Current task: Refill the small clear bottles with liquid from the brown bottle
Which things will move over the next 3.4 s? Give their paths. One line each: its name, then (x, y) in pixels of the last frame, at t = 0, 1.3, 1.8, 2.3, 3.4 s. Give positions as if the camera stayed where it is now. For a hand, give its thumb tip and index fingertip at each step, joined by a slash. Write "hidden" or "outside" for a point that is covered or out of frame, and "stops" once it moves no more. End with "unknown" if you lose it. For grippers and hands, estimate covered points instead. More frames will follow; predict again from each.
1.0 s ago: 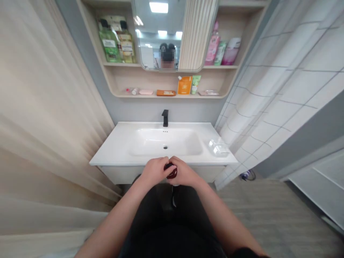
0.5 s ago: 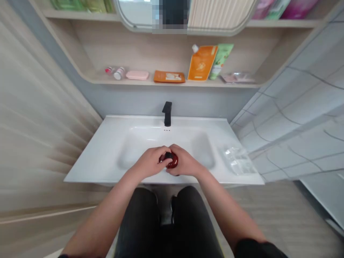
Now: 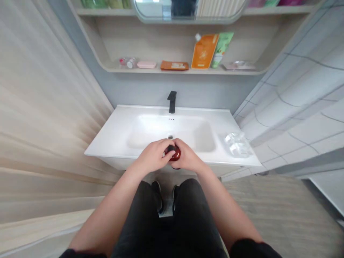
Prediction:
brown bottle: (175, 155) (202, 184) (227, 124) (228, 124) (185, 127)
small black bottle cap: (170, 150) (158, 171) (128, 137) (118, 137) (110, 135)
left hand: (171, 151)/(175, 147) (167, 170)/(164, 168) (133, 137)/(128, 137) (121, 136)/(121, 134) (84, 147)/(86, 143)
right hand: (171, 161)/(170, 148) (191, 165)/(198, 152) (225, 121)/(232, 108) (227, 122)/(232, 111) (112, 161)/(102, 153)

